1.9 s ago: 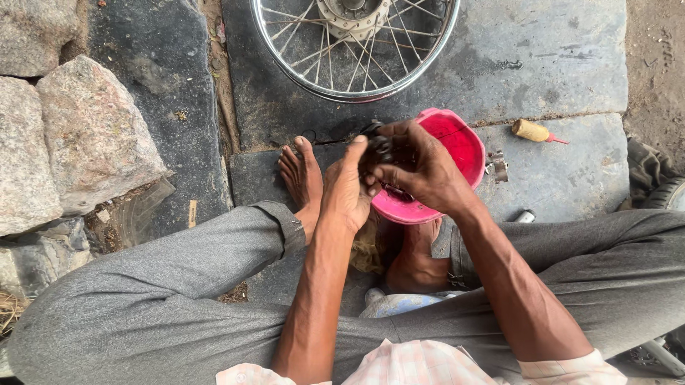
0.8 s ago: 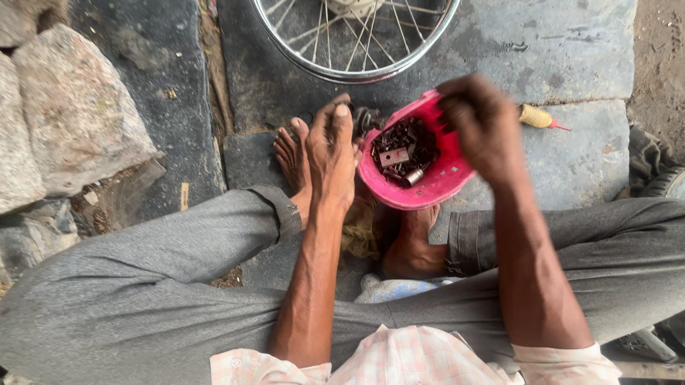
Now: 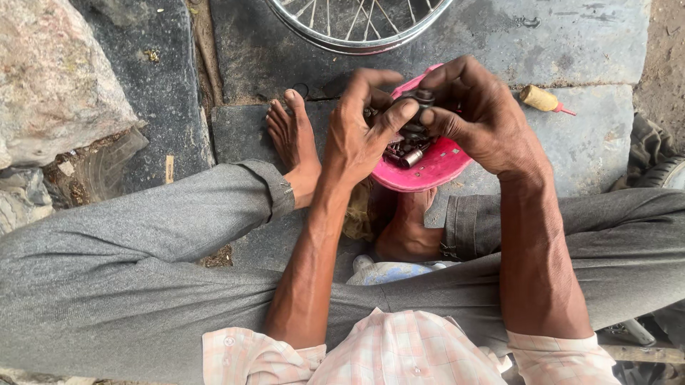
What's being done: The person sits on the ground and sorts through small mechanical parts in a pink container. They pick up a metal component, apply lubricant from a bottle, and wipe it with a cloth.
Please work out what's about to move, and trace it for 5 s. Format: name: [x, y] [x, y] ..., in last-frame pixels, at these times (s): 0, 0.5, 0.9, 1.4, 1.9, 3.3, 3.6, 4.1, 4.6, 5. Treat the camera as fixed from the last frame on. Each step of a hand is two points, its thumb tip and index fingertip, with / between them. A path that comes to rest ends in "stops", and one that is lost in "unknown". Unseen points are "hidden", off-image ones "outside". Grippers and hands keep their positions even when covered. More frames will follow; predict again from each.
black metal clamp assembly: [412, 107] [390, 99] [381, 106] [383, 111] [379, 109] [380, 109] [382, 109] [380, 109] [374, 105] [369, 108]
left hand: [408, 106]/[394, 87] [351, 78]/[390, 89] [356, 79]/[369, 102] [359, 83]/[361, 102] [358, 85]/[358, 103] [357, 85]/[358, 105] [359, 85]/[360, 105] [356, 88]/[358, 106] [349, 84]/[366, 88] [344, 84]/[360, 88]
right hand: [419, 116]/[427, 84] [406, 107]/[425, 85] [430, 87]/[420, 86] [416, 104]/[414, 68] [405, 103]/[408, 71] [398, 94]/[406, 82] [400, 121]/[409, 71] [397, 117]/[416, 67] [442, 106]/[440, 101] [393, 145]/[392, 117]

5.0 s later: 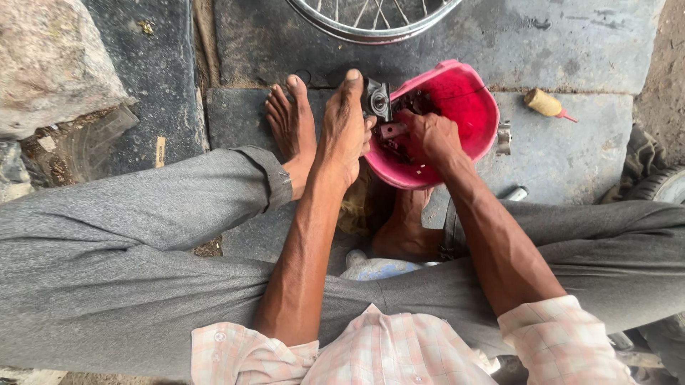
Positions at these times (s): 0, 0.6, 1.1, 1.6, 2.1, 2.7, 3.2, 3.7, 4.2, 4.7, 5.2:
black metal clamp assembly: [376, 99] [375, 103] [374, 106] [376, 107] [373, 107] [376, 108] [374, 109] [372, 108] [362, 110] stops
flat metal plate with holes: [392, 129] [454, 134] [455, 121] [454, 118] [451, 117] hidden hidden [448, 118] [448, 121] [447, 125] [447, 128]
left hand: [352, 72]/[366, 78] [351, 77]/[374, 96] [349, 79]/[368, 109] [352, 82]/[370, 108] [349, 81]/[370, 116] [349, 82]/[370, 108] [348, 84]/[370, 95] [345, 89]/[365, 95] [339, 96]/[335, 97] [341, 90]/[362, 101] [340, 91]/[360, 99]
right hand: [394, 139]/[395, 111] [457, 144]/[465, 127] [460, 125]/[459, 110] [421, 160]/[402, 130] [461, 110]/[454, 106] [410, 111]/[421, 106] [407, 117]/[415, 120] [456, 110]/[457, 103] [430, 93]/[435, 90] [412, 114]/[416, 111] [475, 105]/[478, 101]

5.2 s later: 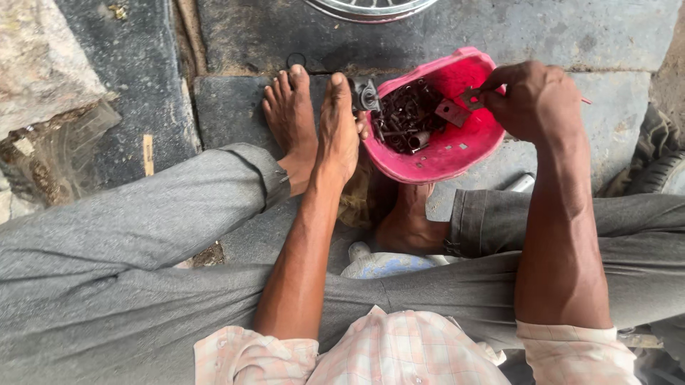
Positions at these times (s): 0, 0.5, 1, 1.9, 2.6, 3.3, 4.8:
pink plastic container: [432, 117] [432, 117] [432, 117] [432, 117] [432, 117] [432, 117] [459, 68]
black metal clamp assembly: [365, 95] [363, 93] [362, 94] [364, 93] [366, 91] [368, 91] [366, 79]
flat metal plate with holes: [452, 112] [440, 113] [421, 116] hidden hidden hidden hidden
left hand: [336, 77]/[358, 83] [346, 79]/[316, 68] [358, 107]/[298, 62] [333, 76]/[353, 79] [335, 72]/[361, 85] [337, 72]/[361, 86] [330, 54]/[354, 57]
right hand: [483, 87]/[486, 81] [437, 111]/[452, 102] [437, 117]/[455, 113] [443, 110]/[438, 119] [448, 99]/[437, 97] [434, 104]/[443, 101] [487, 91]/[505, 108]

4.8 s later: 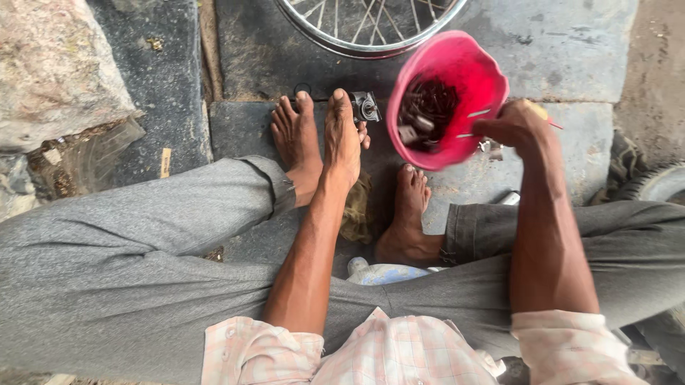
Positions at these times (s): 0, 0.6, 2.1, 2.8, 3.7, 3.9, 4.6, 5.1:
pink plastic container: [445, 101] [458, 76] [394, 99] [403, 116] [394, 93] stops
black metal clamp assembly: [365, 107] [326, 86] [320, 92] [324, 100] [335, 83] [333, 87] [324, 101] [324, 103]
left hand: [334, 84]/[354, 89] [283, 79]/[320, 89] [279, 88]/[308, 82] [283, 94]/[310, 93] [300, 65]/[329, 71] [300, 73]/[322, 73] [294, 84]/[317, 93] [296, 87]/[313, 90]
right hand: [470, 121]/[488, 135] [451, 107]/[448, 115] [378, 162]/[389, 172] [369, 92]/[380, 65] [425, 106]/[418, 109] [570, 41]/[573, 18] [394, 96]/[382, 78] [372, 102]/[372, 88]

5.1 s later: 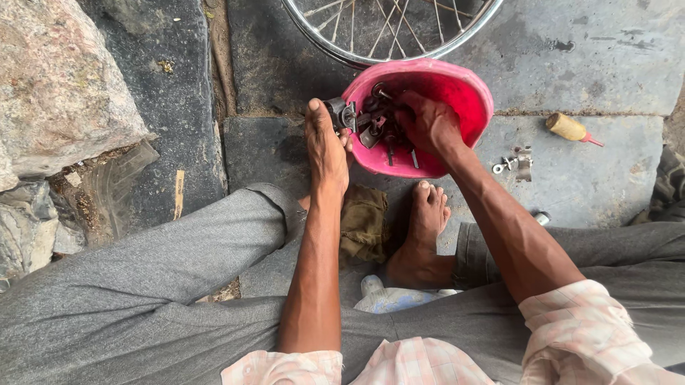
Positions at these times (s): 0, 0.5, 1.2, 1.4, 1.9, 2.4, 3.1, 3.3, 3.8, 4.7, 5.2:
pink plastic container: [417, 118] [417, 118] [417, 118] [417, 118] [417, 118] [416, 115] [412, 177] [410, 167] [416, 155] [416, 160] [416, 160]
black metal clamp assembly: [341, 114] [348, 111] [346, 113] [346, 114] [350, 111] [344, 97] [353, 86] [364, 89] [395, 82] [375, 100] [369, 101]
left hand: [312, 100]/[330, 99] [318, 98]/[342, 100] [316, 101]/[340, 103] [316, 100]/[338, 101] [320, 99]/[338, 98] [306, 82]/[337, 83] [310, 76]/[328, 58] [316, 88]/[331, 66] [364, 57]/[384, 63] [349, 71]/[378, 83] [339, 68]/[370, 80]
right hand: [393, 112]/[393, 97] [419, 121]/[413, 114] [404, 124]/[382, 115] [405, 139]/[375, 135] [431, 104]/[428, 97] [465, 97]/[472, 101] [427, 136]/[414, 117] [437, 132]/[429, 115] [439, 115]/[435, 98] [385, 155]/[369, 138] [426, 139]/[438, 159]

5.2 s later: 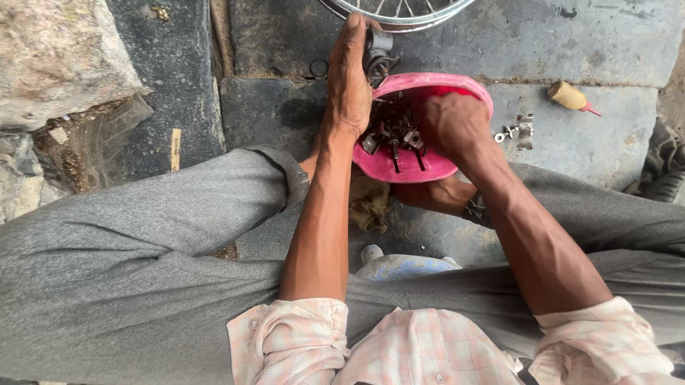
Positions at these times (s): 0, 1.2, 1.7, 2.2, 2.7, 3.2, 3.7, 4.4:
left hand: [350, 16]/[379, 35] [344, 18]/[376, 30] [340, 16]/[371, 24] [337, 17]/[364, 20] [335, 17]/[366, 25] [334, 18]/[365, 22] stops
right hand: [429, 107]/[441, 128] [389, 94]/[409, 95] [428, 139]/[439, 138] [400, 102]/[417, 93] [395, 114]/[405, 132] [387, 122]/[381, 118] [394, 146]/[381, 132] [380, 125]/[401, 114]

